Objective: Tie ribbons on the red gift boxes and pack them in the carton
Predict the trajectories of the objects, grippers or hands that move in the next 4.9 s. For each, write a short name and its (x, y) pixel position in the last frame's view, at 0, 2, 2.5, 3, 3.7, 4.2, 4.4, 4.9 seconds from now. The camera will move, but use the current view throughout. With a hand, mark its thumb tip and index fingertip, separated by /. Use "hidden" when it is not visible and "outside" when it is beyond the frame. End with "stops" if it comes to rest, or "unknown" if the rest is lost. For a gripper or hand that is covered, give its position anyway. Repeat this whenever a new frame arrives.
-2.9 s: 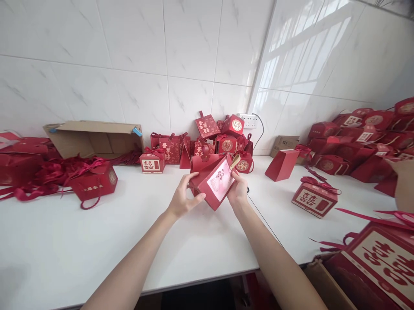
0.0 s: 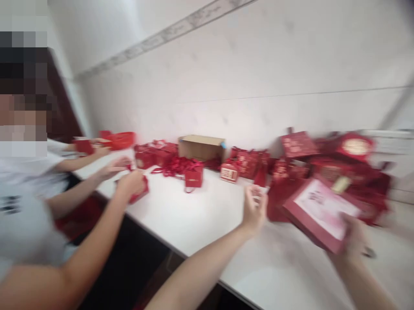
red tapered gift box with oval window: (283, 200) (283, 200) (283, 200) (283, 200) (291, 208) (287, 224) stops

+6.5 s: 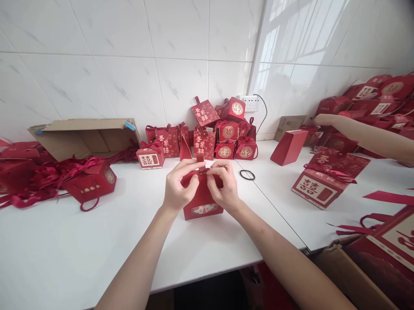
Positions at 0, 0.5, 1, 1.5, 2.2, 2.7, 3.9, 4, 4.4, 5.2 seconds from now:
right hand: (211, 175)/(208, 176) (211, 174)/(210, 175) (209, 170)/(213, 171) (210, 172)/(213, 170) (209, 170)/(213, 170) (210, 171)/(214, 170) (209, 171)/(214, 171) (210, 171)/(214, 171) (210, 170)/(213, 171) (211, 172)/(208, 171)

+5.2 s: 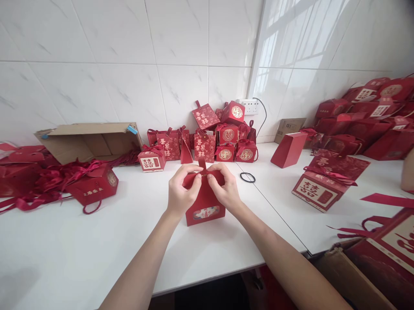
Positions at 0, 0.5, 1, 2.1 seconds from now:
red tapered gift box with oval window: (205, 201) (205, 200) (204, 200) (209, 172)
left hand: (198, 174)/(201, 171) (198, 174)/(200, 170) (198, 172)/(195, 166) (191, 166)/(186, 164)
right hand: (211, 175)/(208, 174) (208, 173)/(209, 174) (211, 176)/(209, 170) (220, 163)/(210, 165)

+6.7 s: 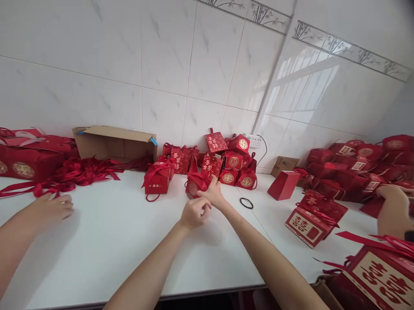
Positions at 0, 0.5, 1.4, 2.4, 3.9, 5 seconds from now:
red hexagonal gift box with ribbon bow: (198, 184) (208, 198) (211, 200) (209, 199) (210, 200) (208, 197)
left hand: (204, 205)/(208, 209) (201, 187)/(198, 180) (211, 195)/(200, 183) (206, 191)/(195, 181) (208, 196)/(202, 182) (207, 193)/(201, 184)
right hand: (197, 194)/(210, 178) (215, 210)/(217, 180) (221, 188)/(222, 197) (197, 215)/(203, 226) (199, 224)/(202, 234) (216, 200)/(224, 207)

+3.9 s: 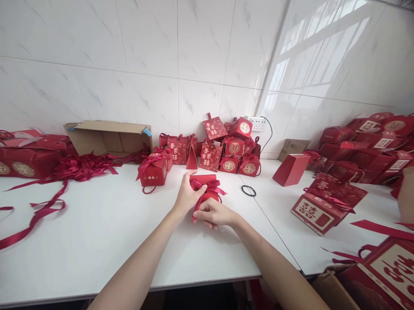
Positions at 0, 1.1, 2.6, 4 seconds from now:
red hexagonal gift box with ribbon bow: (205, 190) (203, 187) (208, 186) (216, 180)
left hand: (203, 185)/(197, 172) (202, 183)/(196, 173) (196, 178)/(192, 185) (211, 191)/(210, 189)
right hand: (191, 215)/(195, 225) (212, 190)/(220, 196) (216, 177)/(221, 185) (211, 195)/(227, 168)

